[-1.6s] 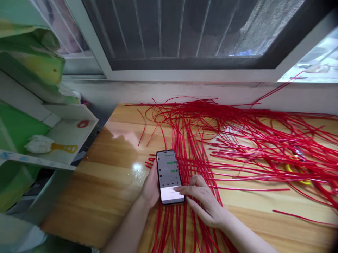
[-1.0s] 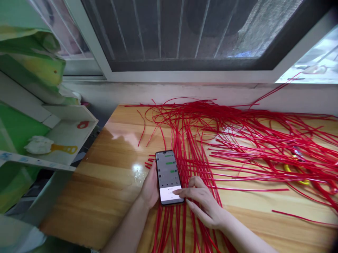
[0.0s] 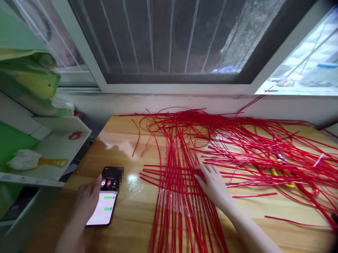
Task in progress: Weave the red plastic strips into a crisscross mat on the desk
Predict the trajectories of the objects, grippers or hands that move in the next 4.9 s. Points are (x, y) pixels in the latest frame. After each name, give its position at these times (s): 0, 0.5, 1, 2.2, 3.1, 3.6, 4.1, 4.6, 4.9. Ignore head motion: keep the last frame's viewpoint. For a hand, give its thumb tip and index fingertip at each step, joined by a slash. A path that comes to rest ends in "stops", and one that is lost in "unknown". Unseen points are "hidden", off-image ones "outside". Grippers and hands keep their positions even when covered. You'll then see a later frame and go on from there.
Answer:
crisscross mat of red plastic strips: (180, 181) (180, 181) (194, 186) (196, 185) (193, 182) stops
left hand: (103, 178)/(104, 184) (184, 173)/(184, 165) (201, 173)/(200, 165) (197, 170)/(193, 160) (198, 159)/(195, 157) (194, 167)/(201, 160) (189, 167)/(201, 164) (193, 164)/(200, 158) (190, 162)/(192, 156)
right hand: (196, 174)/(196, 171) (209, 161)/(206, 160) (211, 163)/(213, 167) (205, 164)/(206, 166) (205, 163)/(206, 167) (208, 163)/(206, 167) (206, 165)/(206, 168) (204, 165)/(200, 164) (203, 167)/(200, 158)

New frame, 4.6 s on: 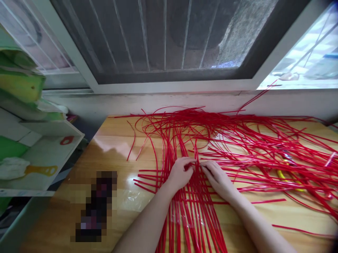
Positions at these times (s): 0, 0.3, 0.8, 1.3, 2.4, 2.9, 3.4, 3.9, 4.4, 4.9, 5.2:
crisscross mat of red plastic strips: (189, 189) (189, 188) (189, 190) (191, 196) (188, 189) stops
left hand: (192, 167)/(198, 161) (188, 165)/(189, 159) (199, 159)/(197, 158) (197, 164)/(197, 166) (190, 168)/(187, 157) (194, 154)/(189, 153) (185, 165)/(195, 159) (179, 159)/(176, 147) (185, 158)/(185, 155) (186, 162)/(183, 152) (187, 160)/(183, 152)
right hand: (203, 169)/(198, 167) (202, 171)/(198, 161) (199, 170)/(196, 169) (198, 171)/(194, 169) (195, 157)/(192, 162) (196, 157)/(195, 160) (195, 160)/(193, 161) (198, 164)/(194, 155) (190, 162)/(190, 166) stops

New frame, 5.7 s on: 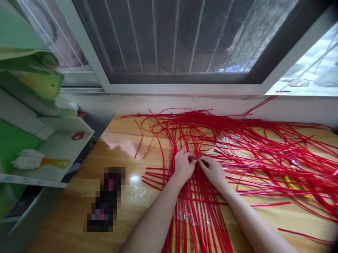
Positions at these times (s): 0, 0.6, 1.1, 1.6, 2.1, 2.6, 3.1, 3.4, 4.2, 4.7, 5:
left hand: (196, 160)/(195, 158) (195, 162)/(195, 156) (191, 157)/(190, 157) (188, 156)/(176, 142) (190, 164)/(189, 160) (192, 157)/(187, 154) (205, 171)/(204, 167) (193, 158)/(195, 155) (189, 159)/(185, 151) (184, 165)/(186, 157) (189, 167)/(188, 160)

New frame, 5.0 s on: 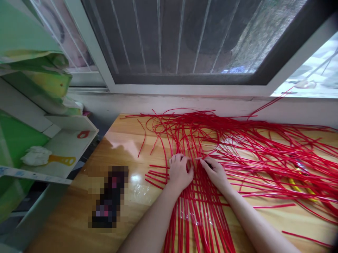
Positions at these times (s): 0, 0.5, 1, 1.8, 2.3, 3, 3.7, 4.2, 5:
crisscross mat of red plastic strips: (194, 186) (194, 186) (194, 186) (194, 186) (191, 185) (193, 185) (187, 186) stops
left hand: (192, 167)/(191, 160) (191, 167)/(191, 162) (191, 167)/(189, 159) (194, 170)/(199, 169) (184, 158)/(176, 149) (187, 159)/(179, 148) (107, 210)/(90, 201) (99, 207)/(85, 201) (108, 207)/(88, 201)
right hand: (201, 161)/(199, 164) (199, 161)/(197, 167) (195, 164)/(193, 169) (198, 166)/(196, 168) (195, 167)/(194, 163) (189, 165)/(187, 165) stops

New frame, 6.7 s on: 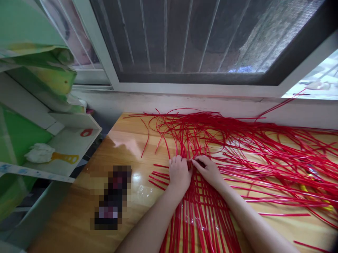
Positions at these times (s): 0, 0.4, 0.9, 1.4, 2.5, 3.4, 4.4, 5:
left hand: (191, 167)/(188, 162) (191, 165)/(186, 163) (193, 159)/(186, 156) (189, 170)/(195, 162) (187, 166)/(187, 160) (187, 164)/(187, 161) (179, 160)/(171, 145) (182, 166)/(183, 161)
right hand: (193, 161)/(193, 162) (192, 162)/(193, 165) (195, 159)/(193, 162) (196, 163)/(195, 163) (190, 161)/(192, 167) (192, 159)/(191, 164) (187, 166)/(185, 163) (188, 162)/(187, 164)

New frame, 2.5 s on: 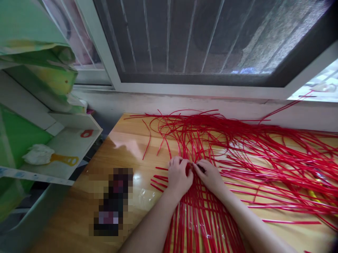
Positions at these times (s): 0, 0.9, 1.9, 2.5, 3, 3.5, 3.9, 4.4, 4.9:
crisscross mat of red plastic strips: (196, 190) (194, 190) (192, 190) (193, 189) (194, 189) (192, 189) (190, 188) (189, 188) (191, 189)
left hand: (190, 169)/(190, 163) (191, 168)/(190, 164) (182, 163)/(174, 148) (184, 169)/(186, 164) (188, 166)/(186, 161) (188, 169)/(189, 165) (181, 160)/(182, 153) (178, 159)/(175, 153) (186, 169)/(185, 161)
right hand: (194, 164)/(195, 171) (195, 162)/(194, 167) (191, 169)/(188, 167) (191, 165)/(190, 167) (192, 165)/(195, 172) (191, 165)/(191, 168) (191, 167)/(191, 169) (188, 163)/(187, 166) (190, 162)/(189, 165)

